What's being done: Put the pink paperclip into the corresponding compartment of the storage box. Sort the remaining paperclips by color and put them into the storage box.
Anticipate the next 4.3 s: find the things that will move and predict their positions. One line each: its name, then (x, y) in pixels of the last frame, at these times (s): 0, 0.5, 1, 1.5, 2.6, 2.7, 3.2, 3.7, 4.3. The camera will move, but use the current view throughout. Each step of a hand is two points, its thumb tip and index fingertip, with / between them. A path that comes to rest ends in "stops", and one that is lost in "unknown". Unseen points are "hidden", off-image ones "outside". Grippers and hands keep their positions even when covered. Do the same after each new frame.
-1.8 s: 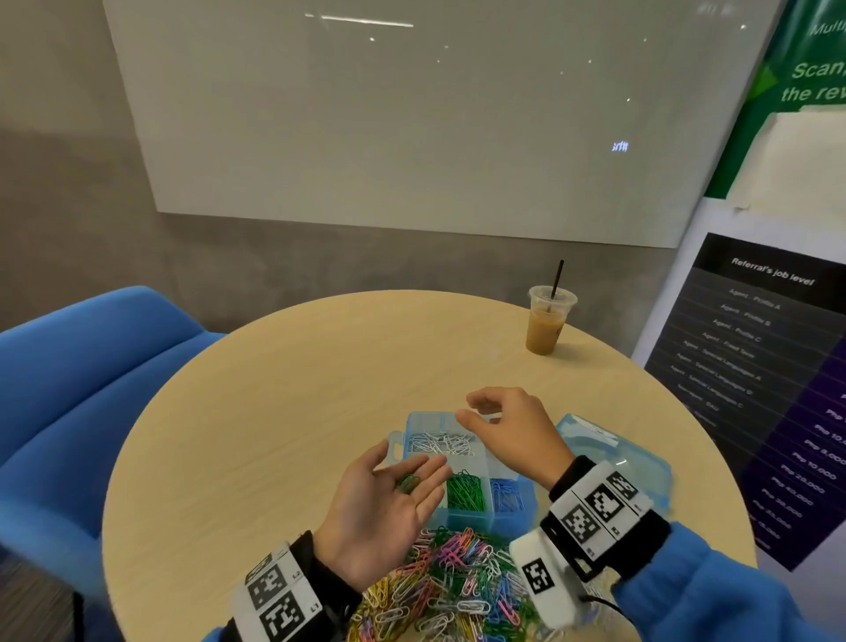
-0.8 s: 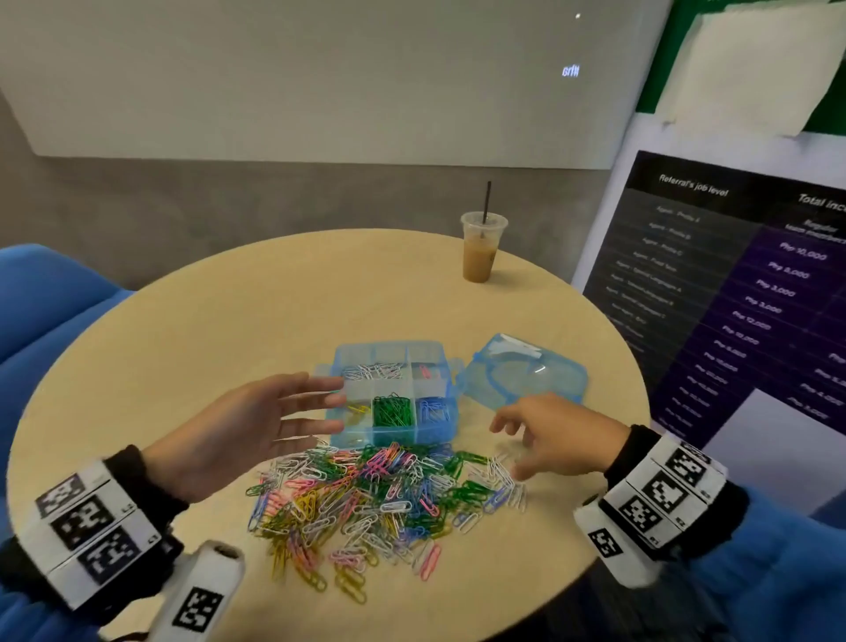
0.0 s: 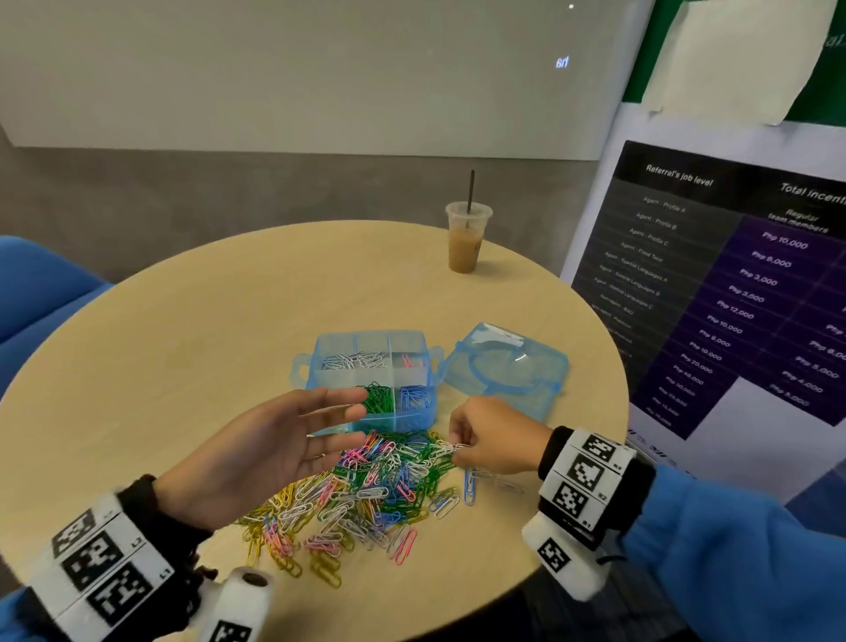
white paperclips: (457, 449) (454, 423) (391, 402) (390, 351) hidden hidden hidden hidden hidden
white paperclips: hidden hidden hidden hidden (487, 474) (485, 476) (494, 485) (503, 493) hidden
left hand: (328, 395)/(369, 399) (315, 400)/(355, 397) (382, 390)/(385, 393) (331, 374)/(334, 368) (387, 390)/(398, 350) (391, 387)/(405, 359) (427, 430)/(439, 432) (462, 536)/(470, 508) (477, 468)/(458, 439)
right hand: (454, 454)/(455, 448) (450, 435)/(461, 428) (386, 416)/(398, 411) (379, 338)/(388, 339) (476, 441)/(473, 439) (485, 469)/(481, 455) (485, 461)/(488, 457) (501, 500)/(503, 491) (474, 464)/(465, 444)

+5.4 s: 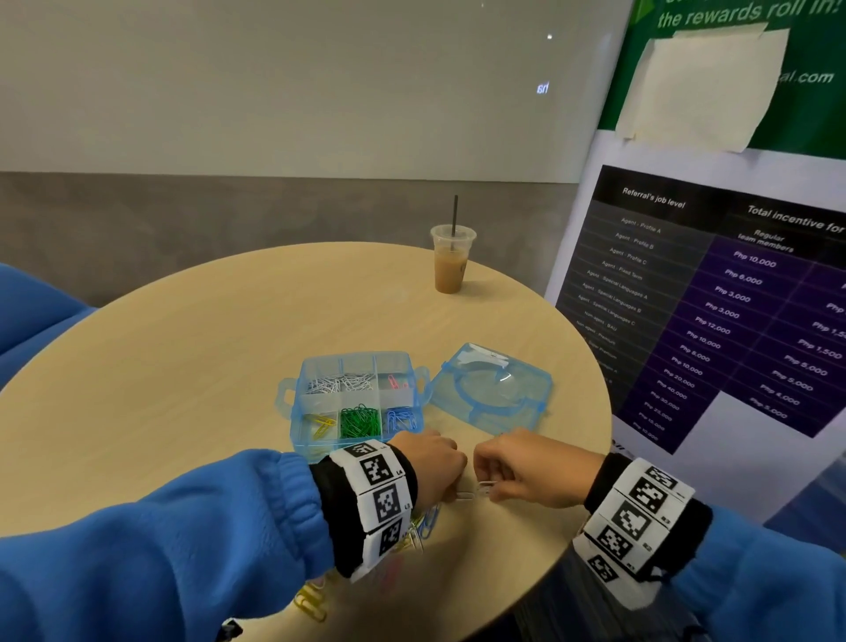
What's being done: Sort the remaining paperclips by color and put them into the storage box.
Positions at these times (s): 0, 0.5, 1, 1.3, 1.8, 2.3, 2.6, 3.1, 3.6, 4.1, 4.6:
white paperclips: (481, 488) (475, 463) hidden hidden hidden hidden hidden hidden hidden hidden hidden
green paperclips: hidden hidden hidden hidden hidden (418, 507) (418, 500) (386, 461) hidden hidden hidden
left hand: (454, 487)/(449, 469) (440, 466)/(435, 465) (341, 351)/(335, 356) (326, 391)/(329, 386) (328, 495)/(337, 485) (372, 573)/(386, 571) (381, 525)/(394, 527) (375, 476)/(379, 472) (361, 483)/(369, 476) (356, 477)/(364, 473) (362, 487)/(369, 480)
right hand: (484, 494)/(479, 481) (474, 466)/(482, 468) (367, 354)/(369, 358) (383, 387)/(383, 389) (419, 503)/(404, 486) (422, 514)/(412, 506) (420, 505)/(420, 494) (395, 464)/(393, 459) (379, 416)/(375, 400) (416, 491)/(423, 469) (384, 505)/(407, 483)

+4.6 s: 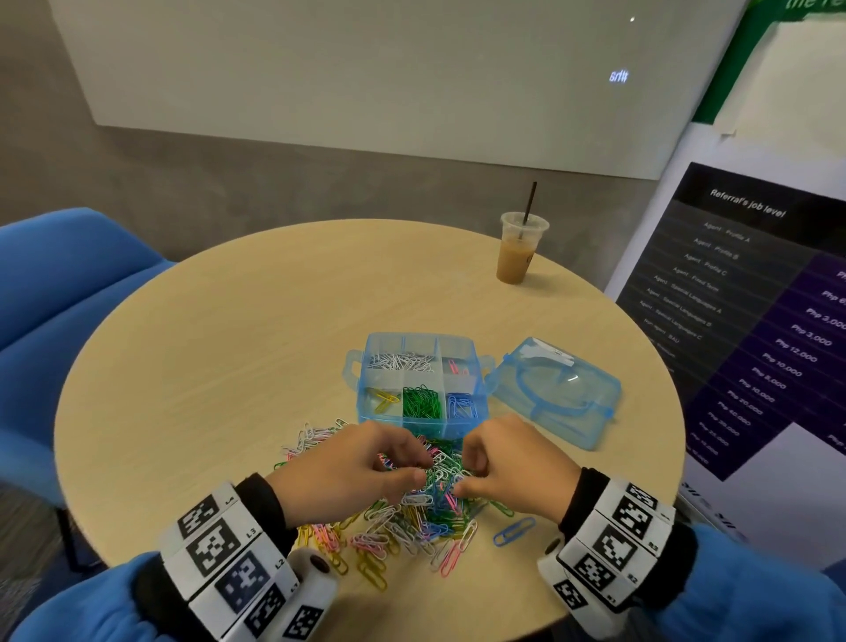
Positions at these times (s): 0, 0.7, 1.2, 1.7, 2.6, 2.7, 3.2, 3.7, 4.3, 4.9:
white paperclip: hidden (463, 464) (445, 443) (429, 419) (442, 425) (445, 418) (453, 380) hidden hidden hidden
green paperclip: hidden hidden (433, 444) (429, 422) (422, 382) hidden hidden hidden hidden hidden
left hand: (431, 469)/(437, 463) (431, 471)/(436, 465) (430, 445)/(430, 449) (415, 449)/(403, 462) (416, 368)/(412, 380) (424, 371)/(411, 384) (378, 391)/(367, 403) (354, 393)/(346, 406) (456, 356)/(454, 370) (389, 448)/(406, 431)
right hand: (444, 489)/(467, 471) (459, 479)/(472, 471) (446, 450)/(455, 447) (431, 430)/(439, 428) (444, 436)/(450, 434) (447, 429)/(452, 428) (450, 368)/(443, 371) (423, 311)/(428, 332) (479, 359)/(481, 372) (440, 458)/(422, 427)

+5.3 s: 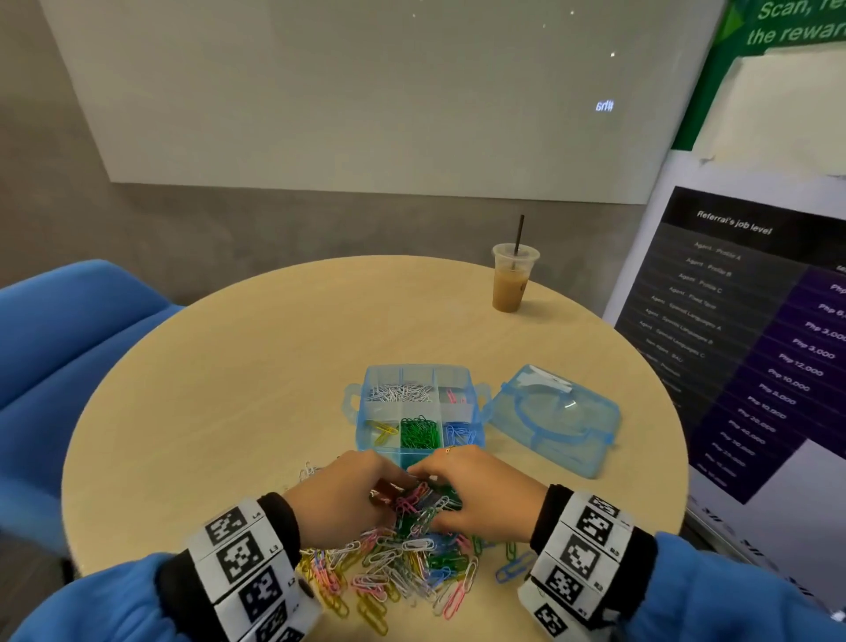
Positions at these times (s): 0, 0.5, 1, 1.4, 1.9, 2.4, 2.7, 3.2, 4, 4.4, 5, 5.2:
bunch of mixed-color paperclips: hidden hidden hidden hidden (423, 485) (425, 446) (407, 465) (392, 473) (388, 474) (379, 467) (369, 458) (372, 460)
left hand: (391, 508)/(425, 486) (391, 481)/(403, 460) (396, 451)/(407, 446) (383, 444)/(394, 446) (377, 448)/(395, 450) (387, 409)/(427, 447) (397, 426)/(446, 437) (395, 432)/(446, 447) (384, 433)/(434, 437) (373, 431)/(424, 434) (362, 419)/(414, 418) (367, 419)/(415, 423)
right hand: (423, 519)/(403, 467) (422, 497)/(425, 487) (433, 481)/(437, 483) (424, 528)/(414, 471) (429, 482)/(438, 486) (421, 443)/(450, 443) (400, 482)/(392, 451) (410, 455)/(402, 443) (400, 453)/(403, 453) (402, 364)/(406, 361) (386, 423)/(392, 427) (390, 402)/(383, 411)

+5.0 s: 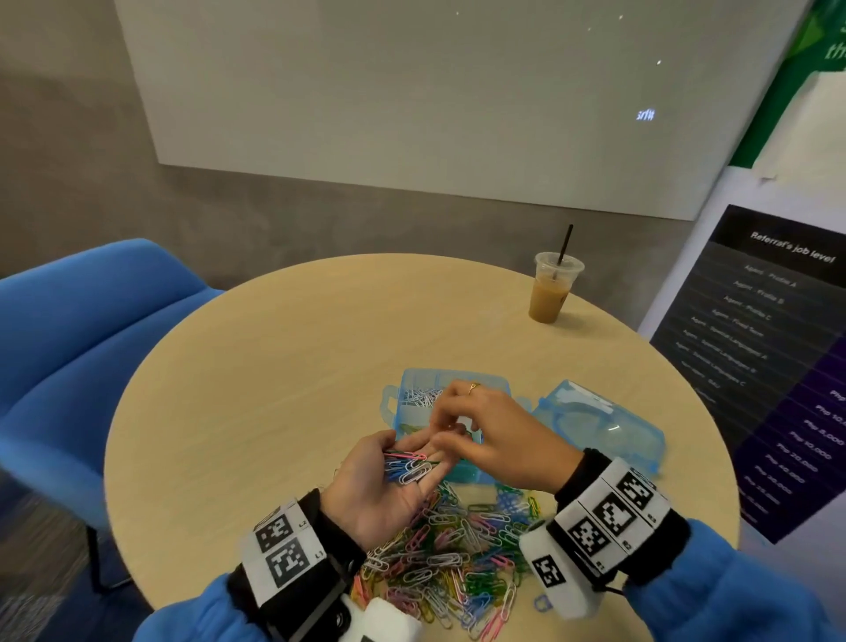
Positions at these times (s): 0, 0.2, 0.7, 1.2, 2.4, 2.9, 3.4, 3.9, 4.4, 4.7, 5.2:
pink paperclip: (408, 455) (413, 458) (409, 454) (467, 381) hidden hidden hidden hidden hidden hidden hidden
left hand: (403, 425)/(457, 430) (409, 425)/(462, 436) (407, 423)/(458, 440) (403, 420)/(464, 439) (400, 421)/(432, 432) (401, 423)/(457, 435) (394, 417)/(448, 427) (404, 422)/(462, 437) (405, 412)/(469, 437) (412, 412)/(482, 449) (407, 418)/(470, 455)
right hand: (430, 432)/(435, 437) (436, 411)/(428, 420) (414, 459)/(422, 451) (474, 383)/(481, 389) (411, 472)/(415, 464) (434, 392)/(438, 397) (426, 420)/(421, 421) (438, 403)/(442, 410) (423, 450)/(416, 449) (427, 459)/(429, 457) (464, 389)/(466, 396)

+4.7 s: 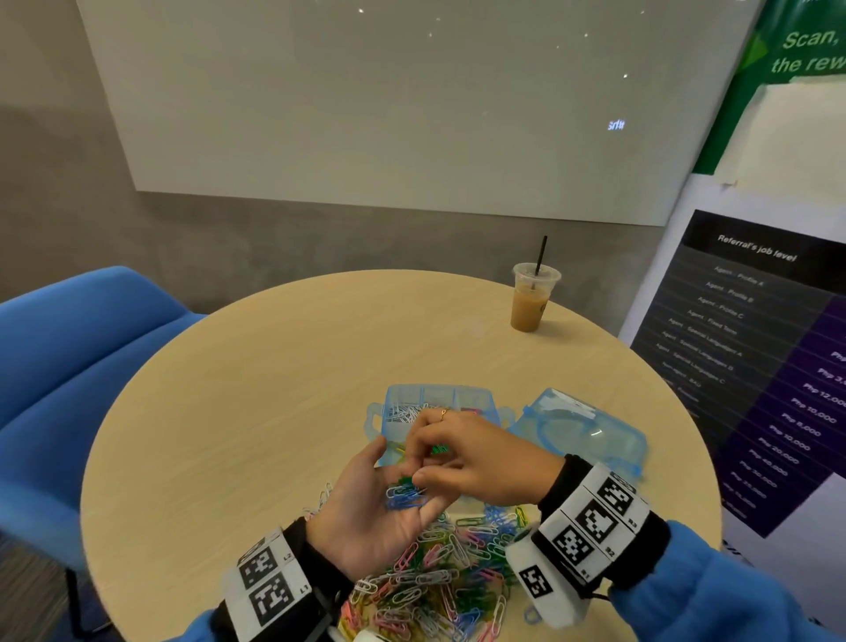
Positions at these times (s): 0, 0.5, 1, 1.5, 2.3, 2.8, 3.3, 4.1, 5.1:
bunch of mixed-color paperclips: (403, 494) (401, 493) (398, 493) (399, 493) (394, 489) (398, 483) (403, 487) (410, 490) (441, 480)
small blue paperclips: hidden hidden hidden (398, 495) (405, 485) (459, 426) hidden hidden hidden
green paperclip: hidden hidden hidden hidden hidden hidden hidden (405, 488) (437, 441)
left hand: (394, 429)/(465, 463) (390, 436)/(454, 469) (392, 428)/(464, 468) (388, 437)/(451, 466) (393, 434)/(446, 463) (388, 432)/(449, 458) (392, 429)/(459, 455) (391, 432)/(453, 463) (440, 455)/(468, 465)
right hand: (411, 476)/(412, 474) (445, 404)/(447, 410) (415, 478)/(415, 475) (443, 414)/(447, 418) (405, 487)/(414, 481) (465, 421)/(476, 437) (414, 484)/(406, 474) (470, 426)/(473, 427) (438, 447)/(445, 457)

